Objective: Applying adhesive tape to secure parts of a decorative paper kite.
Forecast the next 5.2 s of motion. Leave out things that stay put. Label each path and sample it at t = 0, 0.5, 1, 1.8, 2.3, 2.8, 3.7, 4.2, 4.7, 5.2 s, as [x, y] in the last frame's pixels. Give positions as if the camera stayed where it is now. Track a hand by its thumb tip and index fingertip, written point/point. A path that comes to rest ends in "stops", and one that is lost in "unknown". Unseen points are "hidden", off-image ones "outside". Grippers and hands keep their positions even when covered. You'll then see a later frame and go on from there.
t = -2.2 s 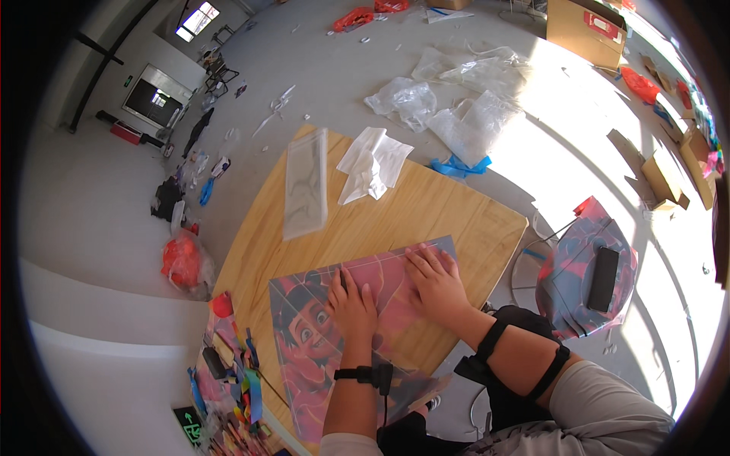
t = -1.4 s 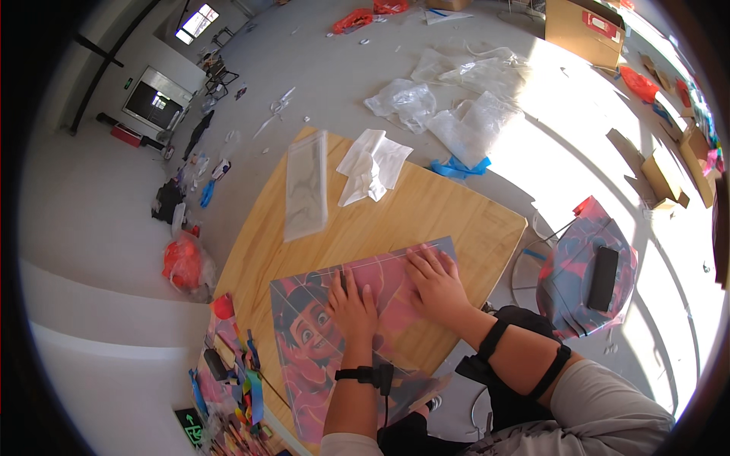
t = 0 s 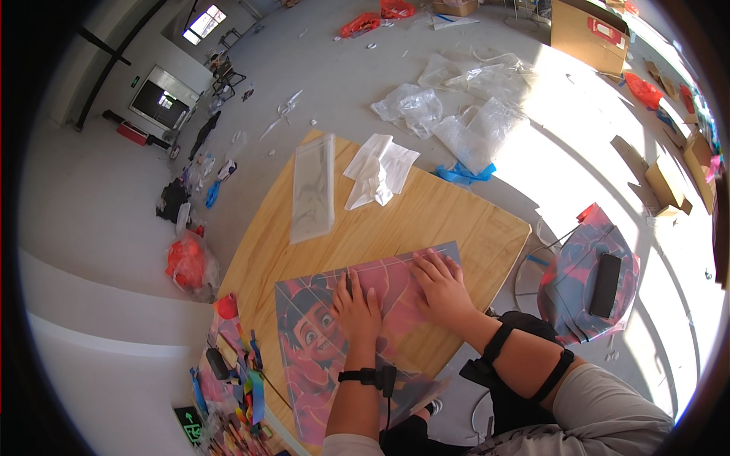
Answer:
blue tape dispenser with yellow roll: hidden [305, 310] hidden hidden outside stops
left hand: [372, 291]/[351, 272] [372, 292]/[353, 273] [372, 292]/[352, 272] outside outside outside outside outside outside outside
right hand: [421, 297]/[416, 267] [420, 297]/[416, 268] [418, 296]/[413, 268] [461, 303]/[455, 302] [485, 334]/[478, 334] [461, 350]/[456, 353] [399, 410]/[398, 403] outside outside outside

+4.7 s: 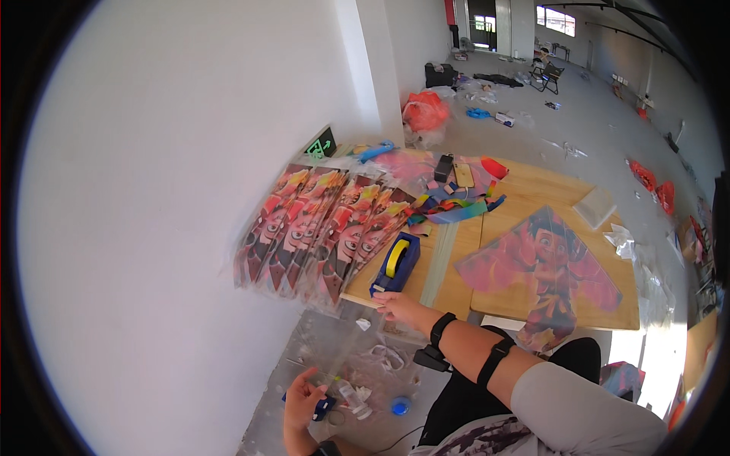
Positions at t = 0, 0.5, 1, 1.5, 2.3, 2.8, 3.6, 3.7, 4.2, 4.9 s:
long strip of clear tape: [346, 345] [344, 349] [374, 351] [555, 321] [636, 304] [622, 301] [610, 293] [609, 291] stops
left hand: [325, 389]/[316, 371] [321, 399]/[312, 385] [360, 402]/[359, 400] [490, 376]/[489, 361] [636, 300]/[645, 294] [647, 274]/[646, 265] [644, 256]/[643, 247] [639, 250]/[637, 241] [627, 238]/[626, 225] [608, 227]/[604, 225]
right hand: [379, 302]/[372, 299] [374, 293]/[372, 298] [387, 291]/[382, 293] [621, 262]/[620, 245] [633, 308]/[630, 294] [603, 334]/[600, 314] [581, 339]/[580, 330] [584, 342]/[583, 334] [597, 347]/[595, 344] [603, 351]/[605, 345]

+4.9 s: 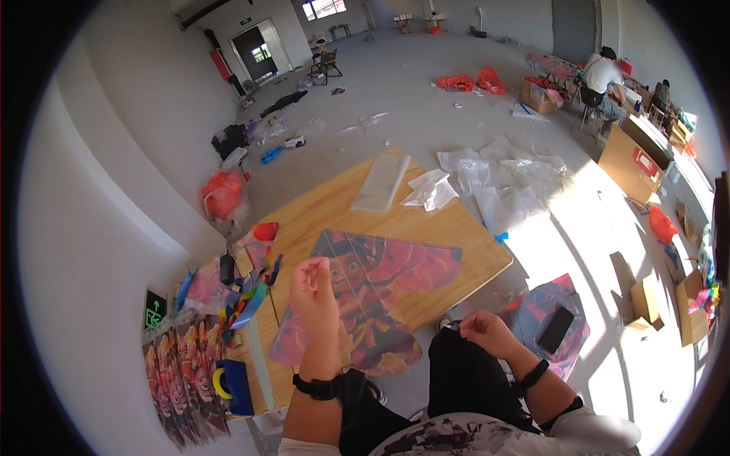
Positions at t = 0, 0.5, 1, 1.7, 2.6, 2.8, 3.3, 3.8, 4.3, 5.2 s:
long strip of clear tape: [395, 295] [409, 280] [409, 264] [407, 249] stops
left hand: [325, 262]/[321, 261] [331, 259]/[326, 258] [336, 253]/[334, 254] [353, 242]/[347, 244] [356, 240]/[351, 244] stops
right hand: [464, 334]/[462, 326] [482, 306]/[480, 302] [478, 273]/[478, 273] [456, 259]/[460, 249] [459, 255]/[463, 248] [459, 256]/[462, 249] [458, 257]/[462, 250] [457, 258]/[462, 250] [457, 259]/[462, 251] [456, 260]/[459, 258]

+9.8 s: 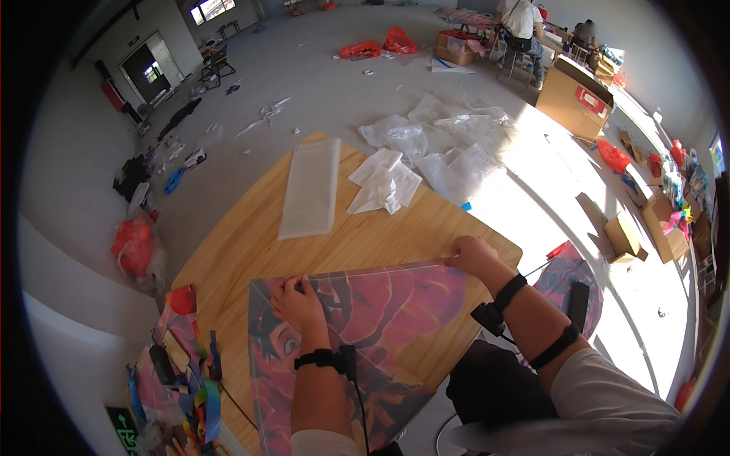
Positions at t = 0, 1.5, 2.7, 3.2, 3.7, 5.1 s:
left hand: [306, 279]/[301, 282] [299, 281]/[286, 274] [331, 294]/[318, 273] [335, 295]/[323, 272] [342, 295]/[331, 270] [341, 374]/[336, 361]
right hand: [445, 265]/[454, 257] [453, 290]/[440, 267] [452, 291]/[439, 267] [413, 290]/[390, 279] [388, 289]/[368, 280] [474, 377]/[468, 378]

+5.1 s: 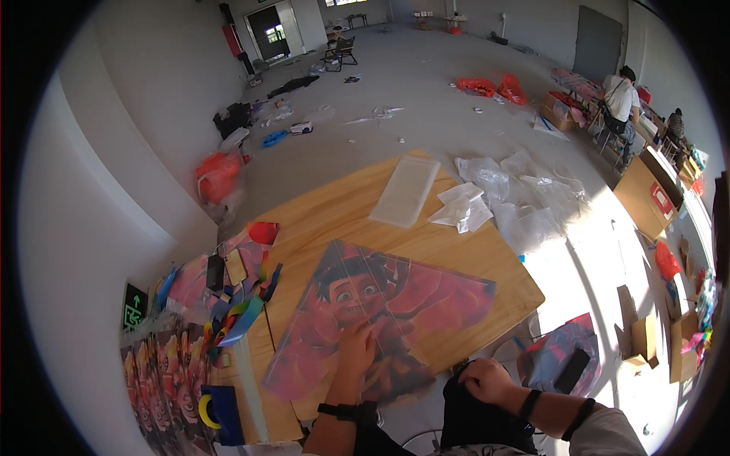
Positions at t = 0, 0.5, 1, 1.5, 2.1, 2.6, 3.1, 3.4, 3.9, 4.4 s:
left hand: [370, 336]/[372, 325] [268, 396]/[262, 386] [221, 419]/[225, 419] [224, 407]/[228, 409] [219, 411]/[220, 410] [220, 415]/[221, 414] [226, 431]/[219, 426] [229, 436]/[232, 435] [227, 435]/[234, 436] [234, 432]/[237, 431]
right hand: [469, 381]/[465, 381] [478, 371]/[473, 373] [476, 365]/[473, 367] [470, 366]/[467, 368] [458, 370]/[456, 372] [458, 370]/[455, 371] [465, 370]/[461, 371] stops

